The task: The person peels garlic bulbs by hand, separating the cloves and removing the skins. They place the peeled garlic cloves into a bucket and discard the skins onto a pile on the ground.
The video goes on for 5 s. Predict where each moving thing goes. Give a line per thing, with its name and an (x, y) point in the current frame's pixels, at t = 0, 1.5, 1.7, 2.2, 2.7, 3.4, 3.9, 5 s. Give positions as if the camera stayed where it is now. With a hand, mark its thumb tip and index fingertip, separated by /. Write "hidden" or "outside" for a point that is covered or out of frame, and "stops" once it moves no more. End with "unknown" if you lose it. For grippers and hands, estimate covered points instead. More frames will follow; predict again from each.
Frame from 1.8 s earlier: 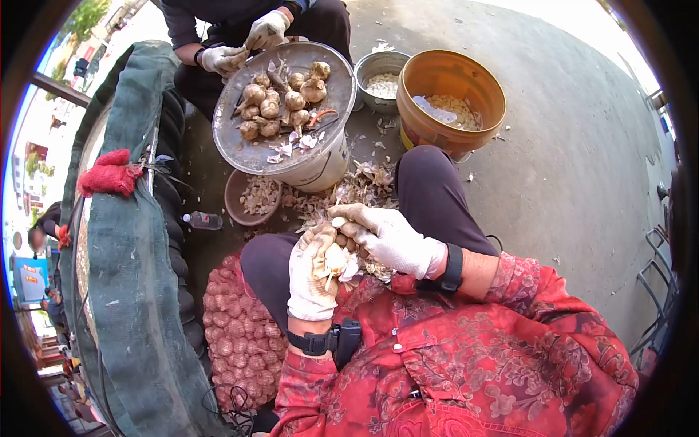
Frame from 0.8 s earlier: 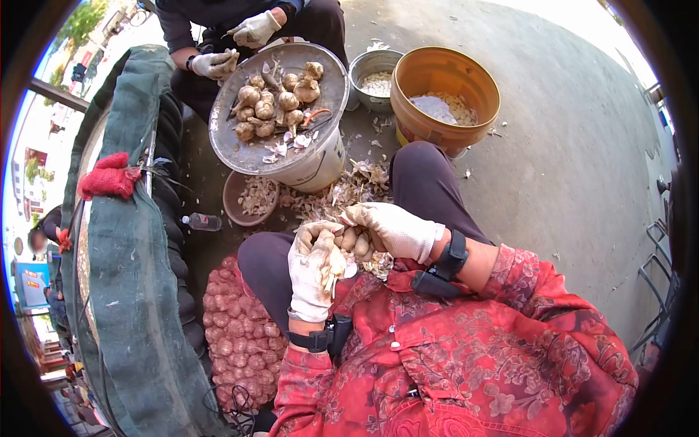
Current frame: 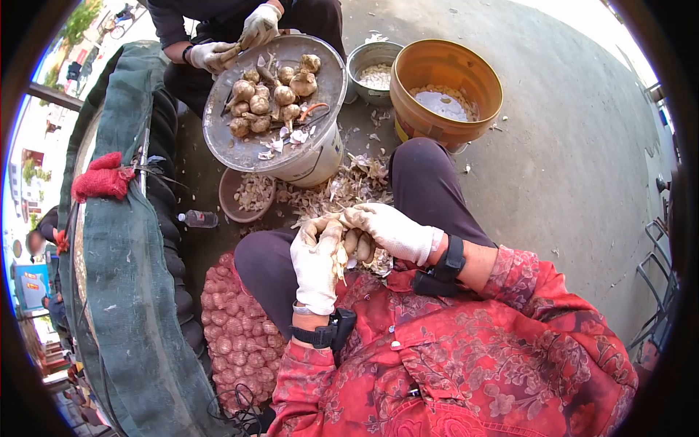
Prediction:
partly peeled garlic bulb: (341, 258) (318, 253) (317, 252) (314, 253) (316, 255) (319, 260) (332, 271) (347, 280)
garlic clove: hidden hidden hidden hidden hidden (328, 249) (331, 228) (340, 229)
left hand: (335, 224)/(338, 220) (277, 224)/(301, 227) (270, 223)/(294, 229) (276, 224)/(297, 229) (274, 228)/(304, 233) (274, 231)/(299, 237) (302, 230)/(321, 235) (348, 239)/(350, 243)
right hand: (349, 214)/(344, 235) (316, 246)/(325, 236) (314, 244)/(322, 234) (317, 243)/(320, 236) (331, 231)/(323, 243) (333, 240)/(331, 246) (344, 218)/(340, 234) (346, 213)/(348, 231)

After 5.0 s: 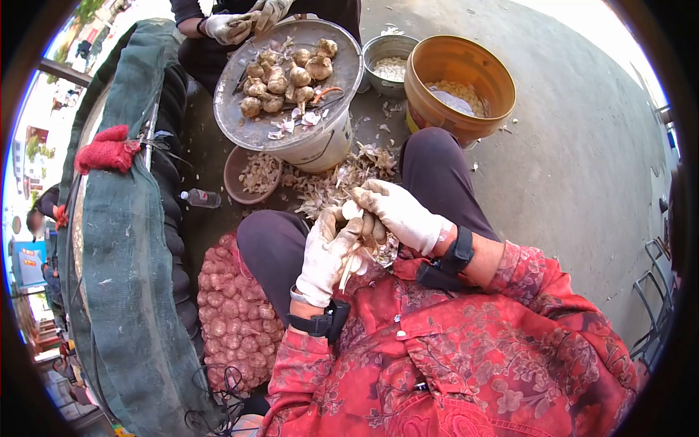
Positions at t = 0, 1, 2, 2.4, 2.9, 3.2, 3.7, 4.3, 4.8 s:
partly peeled garlic bulb: (354, 262) (343, 245) (355, 269) (353, 270) (346, 264) (342, 248) (347, 236) (340, 248) hidden
garlic clove: (351, 210) (342, 203) (349, 226) (349, 222) (359, 210) (384, 177) hidden hidden hidden
left hand: (358, 221)/(359, 225) (332, 209)/(336, 204) (357, 232)/(357, 234) (355, 232)/(356, 231) (347, 226)/(350, 226) (320, 214)/(332, 212) (316, 195)/(341, 197) (305, 203)/(330, 214) (265, 240)/(287, 247)
right hand: (358, 193)/(358, 212) (366, 199)/(353, 196) (355, 215)/(356, 222) (357, 211)/(360, 224) (365, 202)/(361, 225) (389, 168)/(369, 180) (406, 139)/(395, 153) (336, 238)/(341, 232) (304, 273)/(306, 276)

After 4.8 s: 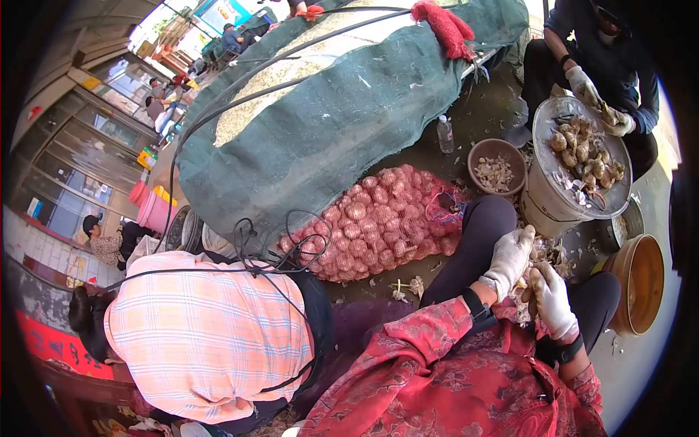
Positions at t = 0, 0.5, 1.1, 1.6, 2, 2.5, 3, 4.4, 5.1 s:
partly peeled garlic bulb: hidden hidden hidden hidden (479, 288) (516, 289) (525, 290) (536, 290) (540, 284)
garlic clove: hidden hidden hidden hidden hidden (545, 262) (557, 266) (559, 270) (558, 261)
left hand: (531, 227)/(532, 247) (516, 228)/(520, 245) (491, 222)/(499, 237) (498, 229)/(508, 246) (493, 236)/(496, 254) (536, 262)/(539, 260) (549, 270)/(549, 268) (554, 270)/(556, 269) (555, 258)/(553, 259)
right hand: (534, 272)/(527, 274) (525, 262)/(516, 269) (496, 277)/(498, 278) (497, 292)/(501, 290) (533, 274)/(521, 267) (557, 260)/(547, 260) (566, 258)/(556, 265) (564, 269)/(561, 259) (564, 266)/(560, 263)

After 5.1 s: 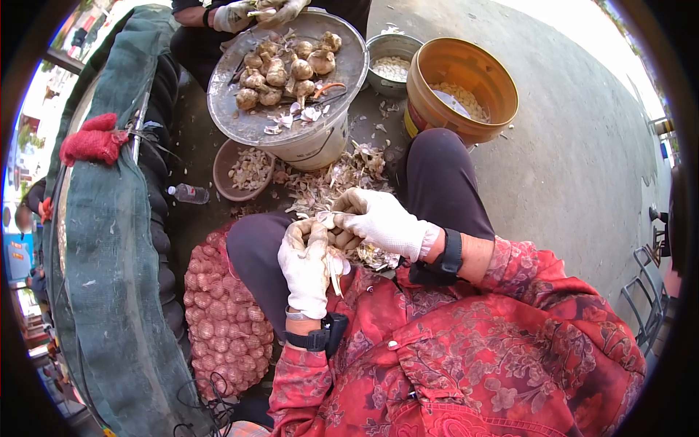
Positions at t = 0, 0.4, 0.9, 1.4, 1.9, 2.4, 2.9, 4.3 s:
partly peeled garlic bulb: (335, 263) (337, 265) (332, 267) (342, 263) (329, 259) (335, 243) (330, 241) (314, 187)
garlic clove: (329, 221) (330, 222) (332, 229) (332, 223) (338, 222) (465, 71) hidden hidden
left hand: (320, 227)/(322, 225) (326, 225)/(330, 226) (320, 229)/(324, 229) (328, 227)/(325, 230) (311, 227)/(314, 229) (297, 205)/(316, 202) (299, 194)/(317, 195) (327, 186)/(322, 167)
right hand: (338, 219)/(335, 216) (338, 222)/(334, 222) (336, 232)/(334, 224) (336, 221)/(332, 219) (345, 217)/(331, 205) (470, 84)/(454, 83) (336, 235)/(331, 230) (323, 171)/(333, 179)

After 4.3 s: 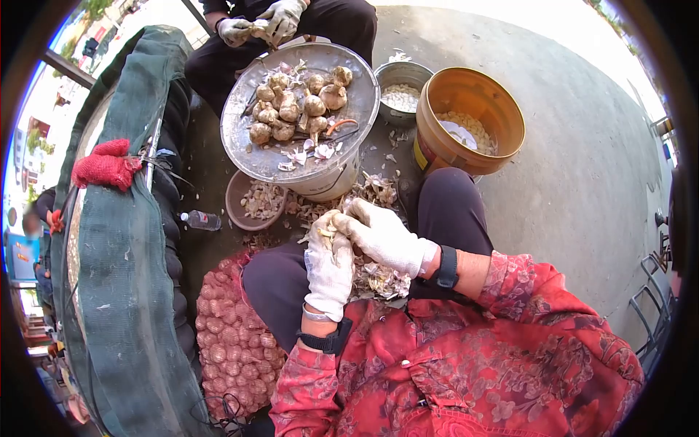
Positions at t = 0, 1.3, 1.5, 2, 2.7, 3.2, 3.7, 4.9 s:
partly peeled garlic bulb: (331, 232) (290, 161) (296, 168) (304, 169) (308, 174) (308, 171) hidden (315, 176)
garlic clove: hidden (312, 137) (311, 138) (312, 143) (314, 148) (310, 147) (320, 147) (323, 151)
left hand: (343, 231)/(338, 212) (273, 152)/(287, 144) (296, 162)/(291, 149) (292, 155)/(300, 150) (295, 158)/(303, 153) (307, 151)/(308, 150) (323, 158)/(317, 153) (314, 152)/(320, 151)
right hand: (340, 218)/(348, 224) (313, 137)/(305, 134) (314, 138)/(304, 133) (317, 149)/(308, 132) (320, 154)/(310, 138) (316, 144)/(312, 144) (324, 143)/(323, 144) (326, 140)/(324, 144)

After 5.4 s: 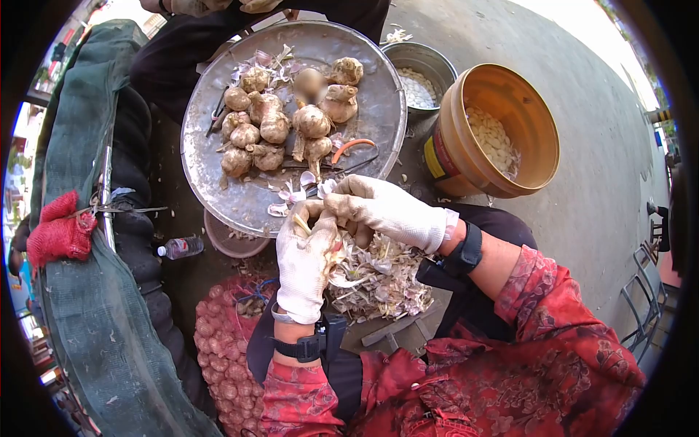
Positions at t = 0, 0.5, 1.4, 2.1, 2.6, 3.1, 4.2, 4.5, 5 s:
partly peeled garlic bulb: (334, 251) (315, 238) (322, 245) (307, 247) (301, 244) (319, 258) (316, 250) (319, 260) (331, 267)
garlic clove: (331, 211) hidden hidden hidden hidden hidden (377, 195) hidden hidden
garlic clove: hidden hidden hidden hidden hidden (328, 202) (361, 176) hidden hidden
left hand: (330, 215)/(334, 211) (287, 203)/(301, 197) (284, 208)/(312, 221) (242, 207)/(285, 221) (239, 211)/(276, 220) (295, 204)/(309, 218) (275, 208)/(294, 203) (249, 218)/(300, 200) (274, 241)/(319, 205)
right hand: (335, 185)/(334, 211) (346, 186)/(341, 206) (322, 234)/(326, 261) (329, 264)/(318, 261) (328, 239)/(314, 256) (343, 195)/(324, 200) (366, 160)/(340, 179) (522, 91)/(508, 84) (324, 267)/(321, 242)

